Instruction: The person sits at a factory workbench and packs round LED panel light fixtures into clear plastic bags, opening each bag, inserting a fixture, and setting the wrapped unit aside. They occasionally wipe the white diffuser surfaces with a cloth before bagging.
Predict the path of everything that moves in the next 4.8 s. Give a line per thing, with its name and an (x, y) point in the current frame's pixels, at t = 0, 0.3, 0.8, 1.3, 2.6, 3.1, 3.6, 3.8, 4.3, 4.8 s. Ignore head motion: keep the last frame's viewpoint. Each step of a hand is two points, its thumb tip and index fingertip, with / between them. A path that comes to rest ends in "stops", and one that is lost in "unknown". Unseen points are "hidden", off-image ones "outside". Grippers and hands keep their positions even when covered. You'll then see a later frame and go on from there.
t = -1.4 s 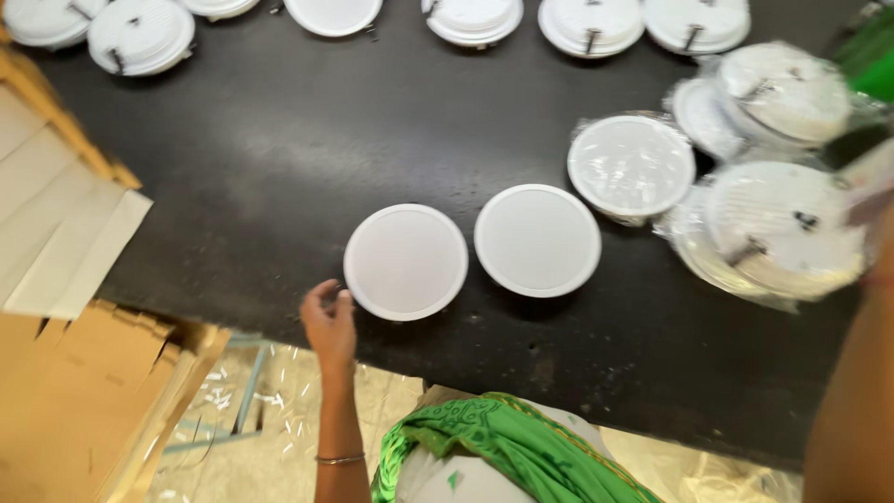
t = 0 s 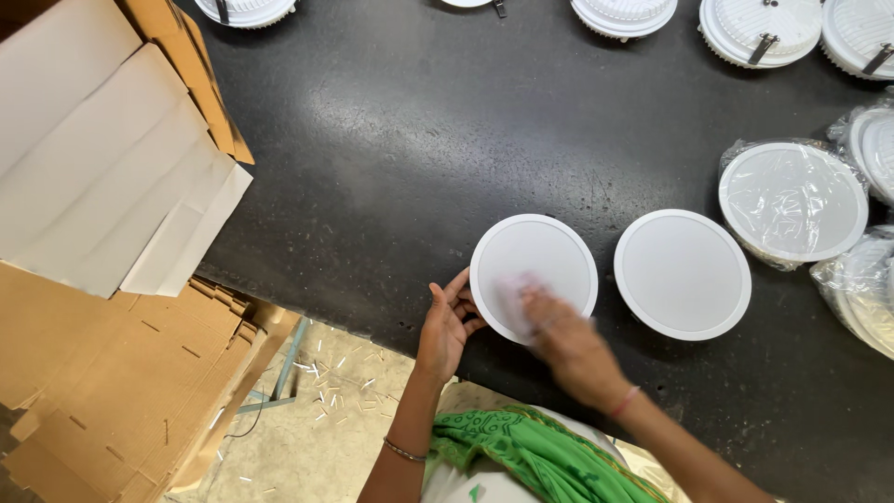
pale pink wiping cloth: (522, 298) (470, 284) (484, 286) (515, 338) (686, 273) (697, 279) (747, 277) (704, 325) (674, 335) (669, 335)
round white LED panel light: (534, 277) (535, 275) (533, 278) (528, 278) (473, 198) stops
round white LED panel light: (682, 274) (682, 274) (682, 274) (682, 274) (670, 274) (671, 276) (664, 276) (667, 275) (645, 199) (645, 199)
round white LED panel light: (624, 11) (624, 11) (624, 11) (624, 11) (624, 11) (624, 11) (624, 11) (624, 11) (624, 11) outside
left hand: (431, 285)/(473, 270) (429, 285)/(471, 272) (443, 285)/(470, 275) (471, 299)/(468, 273) (610, 284)/(609, 259) (613, 286)/(613, 258) (611, 280)/(606, 265) (611, 276)/(606, 265) (617, 156)/(598, 112) outside/(581, 6)
right hand: (536, 328)/(526, 288) (497, 319)/(486, 278) (497, 325)/(497, 282) (545, 355)/(525, 330) (658, 290)/(682, 255) (661, 297)/(690, 261) (703, 293)/(736, 270) (683, 354)/(705, 320) (675, 375)/(676, 339) (659, 326)/(652, 298)

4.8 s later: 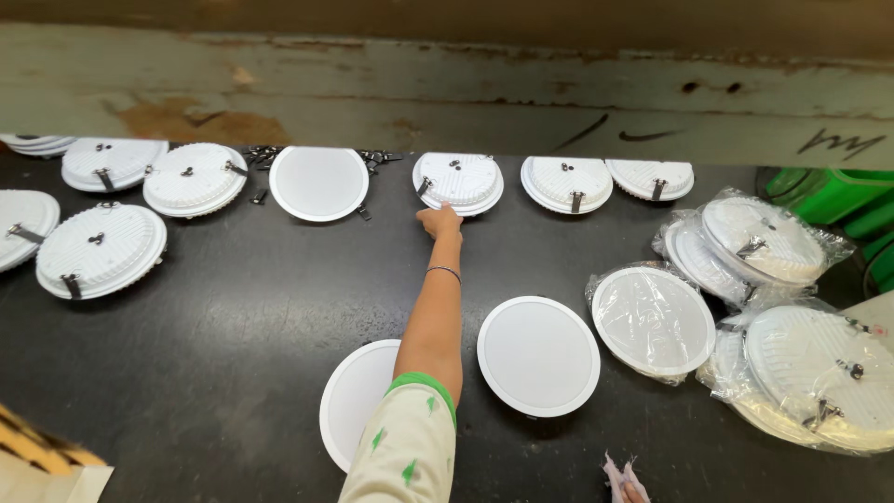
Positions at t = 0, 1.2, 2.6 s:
pale pink wiping cloth: (622, 479) outside (548, 453)
round white LED panel light: (458, 179) outside (730, 495)
round white LED panel light: (468, 210) outside outside
left hand: (446, 195)/(431, 203) outside outside
right hand: (609, 470)/(591, 441) outside outside/(534, 463)

